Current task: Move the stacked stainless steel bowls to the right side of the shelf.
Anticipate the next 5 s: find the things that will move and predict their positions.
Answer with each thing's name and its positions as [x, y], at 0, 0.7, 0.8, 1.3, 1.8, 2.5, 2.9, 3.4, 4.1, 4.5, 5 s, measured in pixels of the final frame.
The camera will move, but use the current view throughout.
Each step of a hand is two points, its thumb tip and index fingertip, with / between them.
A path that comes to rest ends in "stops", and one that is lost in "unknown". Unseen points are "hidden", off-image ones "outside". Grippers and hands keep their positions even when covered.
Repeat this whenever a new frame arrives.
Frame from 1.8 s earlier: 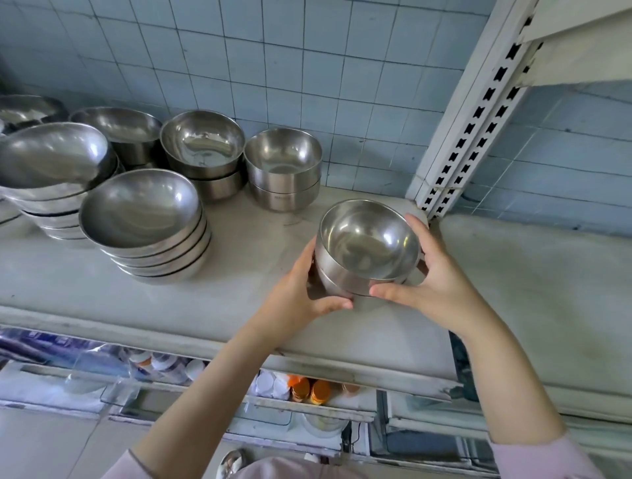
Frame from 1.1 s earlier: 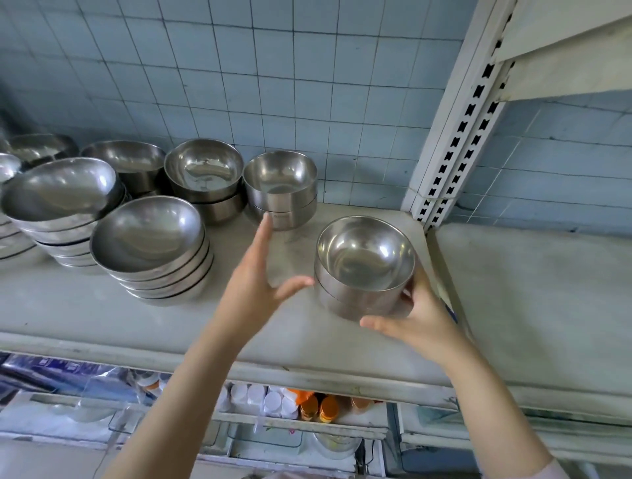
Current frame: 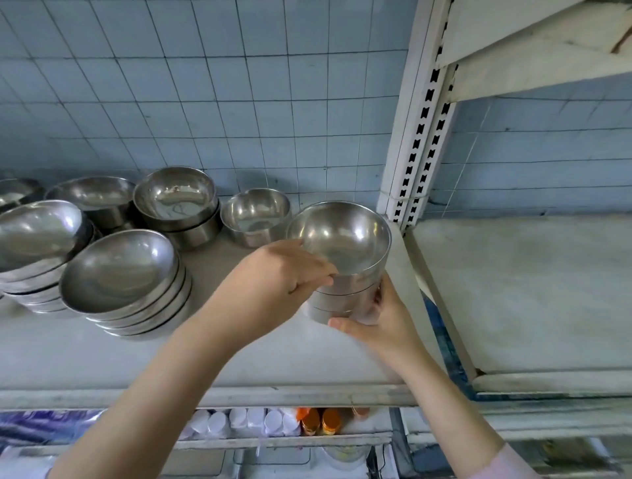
straight-sided steel bowl: [338, 314] [338, 314] [338, 314] [338, 314] [338, 314] [338, 314] [344, 301] [344, 250] [339, 235] stops
straight-sided steel bowl: [340, 298] [340, 298] [340, 298] [340, 298] [340, 298] [340, 298] [344, 288] [344, 234] [340, 219] stops
straight-sided steel bowl: [340, 247] [344, 240] [344, 240] [344, 240] [344, 240] [344, 240] [346, 273] [346, 220] [342, 201] stops
straight-sided steel bowl: [256, 216] [256, 216] [240, 209] [194, 162] [314, 220] [340, 214] [346, 213] [347, 169] [343, 162] stops
left hand: [330, 273]/[325, 284] [279, 241]/[275, 217] [266, 237]/[273, 228] [285, 203]/[301, 179] [328, 245]/[352, 233] [334, 251]/[294, 192] [334, 314]/[303, 255] [338, 259]/[307, 215] [293, 246]/[256, 193] [111, 196]/[73, 142] [113, 206]/[111, 180]
right hand: [329, 323]/[356, 265] [336, 315]/[368, 257] [336, 315]/[368, 258] [334, 314]/[367, 256] [335, 315]/[365, 252] [367, 251]/[386, 185] [359, 278]/[380, 203] [359, 217]/[371, 169] [351, 236]/[358, 223] [216, 197]/[235, 180] [148, 224]/[198, 164]

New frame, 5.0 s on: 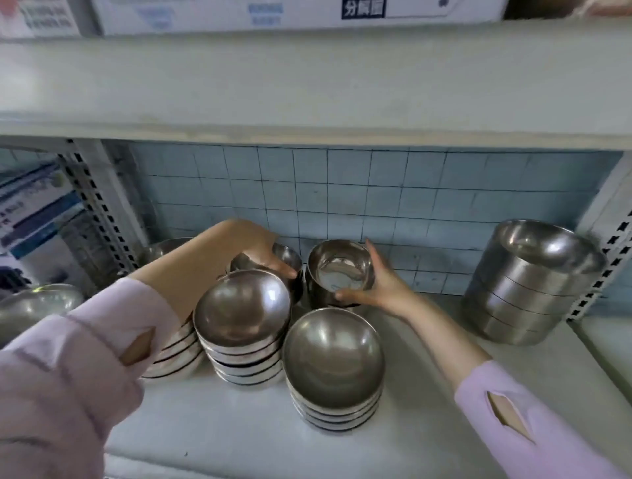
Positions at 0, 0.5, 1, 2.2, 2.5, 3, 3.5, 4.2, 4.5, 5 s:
straight-sided steel bowl: [340, 269] [347, 268] [492, 352] [514, 437] stops
straight-sided steel bowl: [267, 264] [268, 263] [278, 236] [553, 396] [546, 393] stops
straight-sided steel bowl: [334, 299] [334, 299] [334, 299] [334, 299] [334, 299] [334, 299] [342, 288] [480, 209] [553, 214] [547, 233]
straight-sided steel bowl: [293, 289] [293, 289] [293, 289] [293, 289] [293, 289] [293, 289] [282, 276] stops
left hand: [305, 279]/[278, 247] [295, 280]/[276, 255] [306, 247]/[285, 201] [591, 456]/[587, 354] [536, 386]/[490, 283] [309, 271]/[284, 236] [301, 293]/[295, 253] [298, 298]/[297, 267] stops
right hand: [331, 300]/[364, 240] [334, 286]/[369, 240] [490, 390]/[513, 315] outside/[559, 389] outside [384, 272]/[388, 261] [362, 273]/[360, 278] [530, 203]/[528, 200] [610, 205]/[602, 201] [614, 223]/[596, 235]

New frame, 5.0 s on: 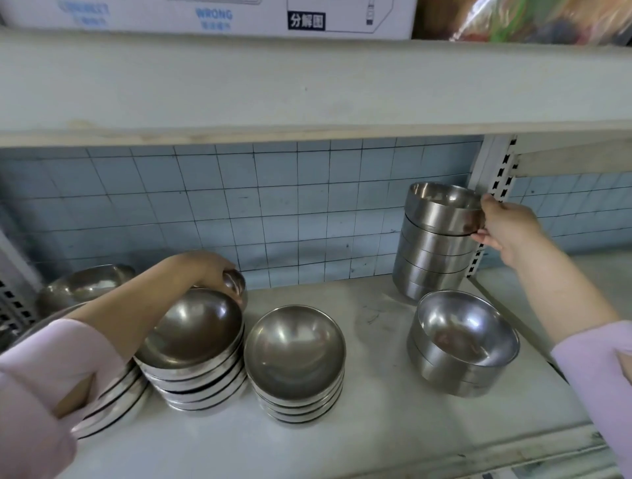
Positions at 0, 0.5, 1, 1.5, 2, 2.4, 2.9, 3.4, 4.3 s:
straight-sided steel bowl: [225, 288] [225, 287] [246, 289] [281, 292] [324, 301] [337, 283] [484, 317] [469, 329] [469, 329]
left hand: [245, 303]/[236, 272] [236, 308]/[233, 279] [272, 301]/[256, 263] [317, 301]/[299, 263] [362, 311]/[335, 268] [389, 292]/[345, 257] [540, 353]/[504, 268] [509, 332]/[421, 280] [496, 359]/[403, 295]
right hand: [486, 194]/[476, 205] [444, 219]/[464, 199] [442, 230]/[460, 213] [447, 232]/[460, 217] [451, 232]/[461, 202] [530, 294]/[511, 261] [483, 396]/[475, 327] [557, 355]/[518, 280] [543, 320]/[519, 256]

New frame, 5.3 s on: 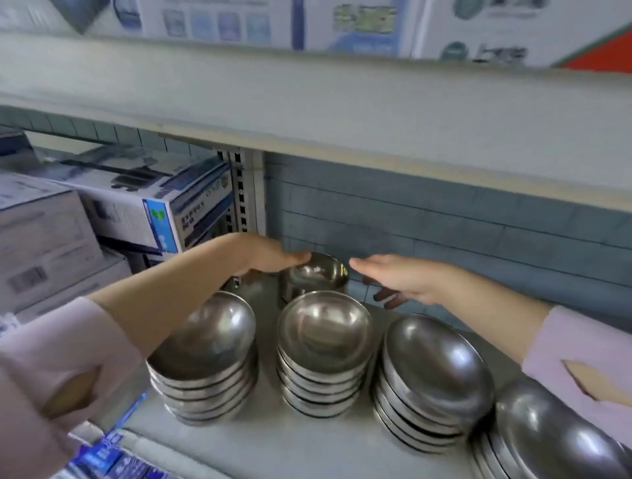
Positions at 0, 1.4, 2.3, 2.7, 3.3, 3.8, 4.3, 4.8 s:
straight-sided steel bowl: [314, 274] outside outside outside outside stops
straight-sided steel bowl: [296, 293] [296, 293] [296, 293] [296, 293] [296, 293] [296, 293] [316, 287] [316, 288]
left hand: [316, 254]/[283, 251] outside outside outside outside [270, 315]/[263, 262] [228, 363]/[249, 281] [229, 365]/[249, 283]
right hand: [349, 258]/[354, 269] outside outside outside outside [351, 271]/[352, 253] [276, 278]/[320, 265] [270, 305]/[312, 269]

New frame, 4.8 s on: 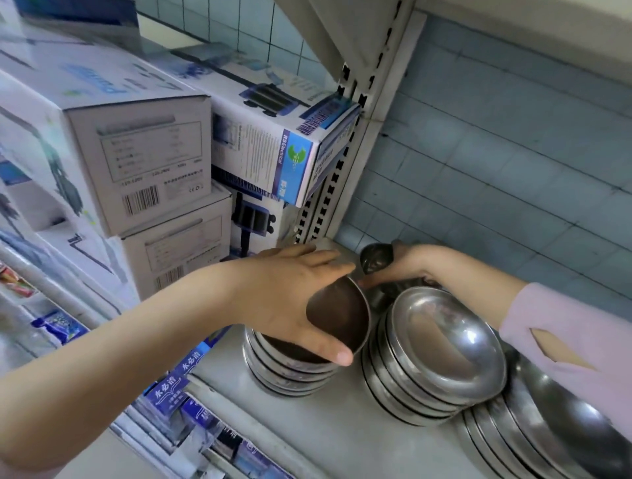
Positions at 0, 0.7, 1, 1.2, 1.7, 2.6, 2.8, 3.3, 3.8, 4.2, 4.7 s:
straight-sided steel bowl: [390, 272] outside outside outside outside outside outside outside outside outside outside
left hand: [345, 355]/[356, 258] [609, 387]/[541, 244] outside outside outside outside outside outside outside outside outside
right hand: [351, 281]/[391, 250] outside unknown

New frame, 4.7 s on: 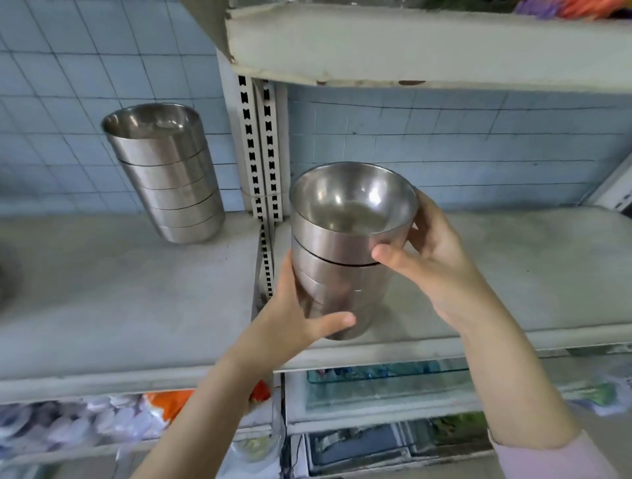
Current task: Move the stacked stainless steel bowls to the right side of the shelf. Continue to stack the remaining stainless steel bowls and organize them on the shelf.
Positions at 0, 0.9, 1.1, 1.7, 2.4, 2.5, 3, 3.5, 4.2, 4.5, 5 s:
straight-sided steel bowl: [192, 229] [192, 229] [192, 229] [192, 229] [192, 229] [192, 229] [192, 229] [192, 229] [198, 237] [181, 259] [228, 306]
straight-sided steel bowl: [185, 213] [185, 213] [185, 213] [185, 213] [185, 213] [185, 213] [185, 213] [185, 213] [190, 219] [173, 243] [223, 291]
straight-sided steel bowl: [177, 196] [177, 196] [177, 196] [177, 196] [177, 196] [177, 196] [177, 196] [177, 196] [181, 202] [164, 224] [215, 272]
straight-sided steel bowl: [168, 173] [168, 173] [168, 173] [168, 173] [168, 173] [168, 173] [168, 173] [168, 173] [175, 180] [156, 200] [210, 245]
straight-sided steel bowl: [341, 329] [339, 292] [338, 279] [331, 237] [334, 233] [334, 233] [334, 233] [334, 233] [334, 233] [334, 233] hidden
straight-sided steel bowl: [342, 309] [341, 278] [339, 264] [331, 220] [334, 216] [334, 216] [334, 216] [334, 216] [334, 216] [334, 216] hidden
straight-sided steel bowl: [153, 133] [153, 133] [153, 133] [153, 133] [153, 133] [153, 133] [153, 133] [153, 133] [157, 134] [134, 150] [191, 183]
straight-sided steel bowl: [344, 293] [343, 263] [341, 247] [329, 201] [332, 196] [334, 197] [332, 196] [332, 196] [332, 196] [332, 196] hidden
straight-sided steel bowl: [346, 271] [346, 239] [344, 220] [331, 177] stops
straight-sided steel bowl: [353, 212] [349, 185] [347, 171] [332, 141] [342, 139] [336, 140] [335, 138] [334, 139] [324, 136] stops
left hand: [348, 317]/[321, 253] [351, 299]/[295, 237] [339, 283]/[304, 230] [337, 238]/[310, 203] [336, 213]/[293, 180] [336, 192]/[300, 174] [332, 194]/[303, 172] [333, 194]/[309, 173] [175, 219]/[162, 195] [151, 247]/[136, 212] [202, 295]/[185, 245]
right hand: [373, 254]/[389, 188] [359, 259]/[371, 210] [360, 242]/[366, 207] [344, 195]/[353, 168] [344, 171]/[381, 117] [341, 171]/[375, 112] [343, 150]/[365, 118] [341, 158]/[361, 119] [185, 160]/[221, 166] [166, 188]/[187, 188] [225, 245]/[259, 224]

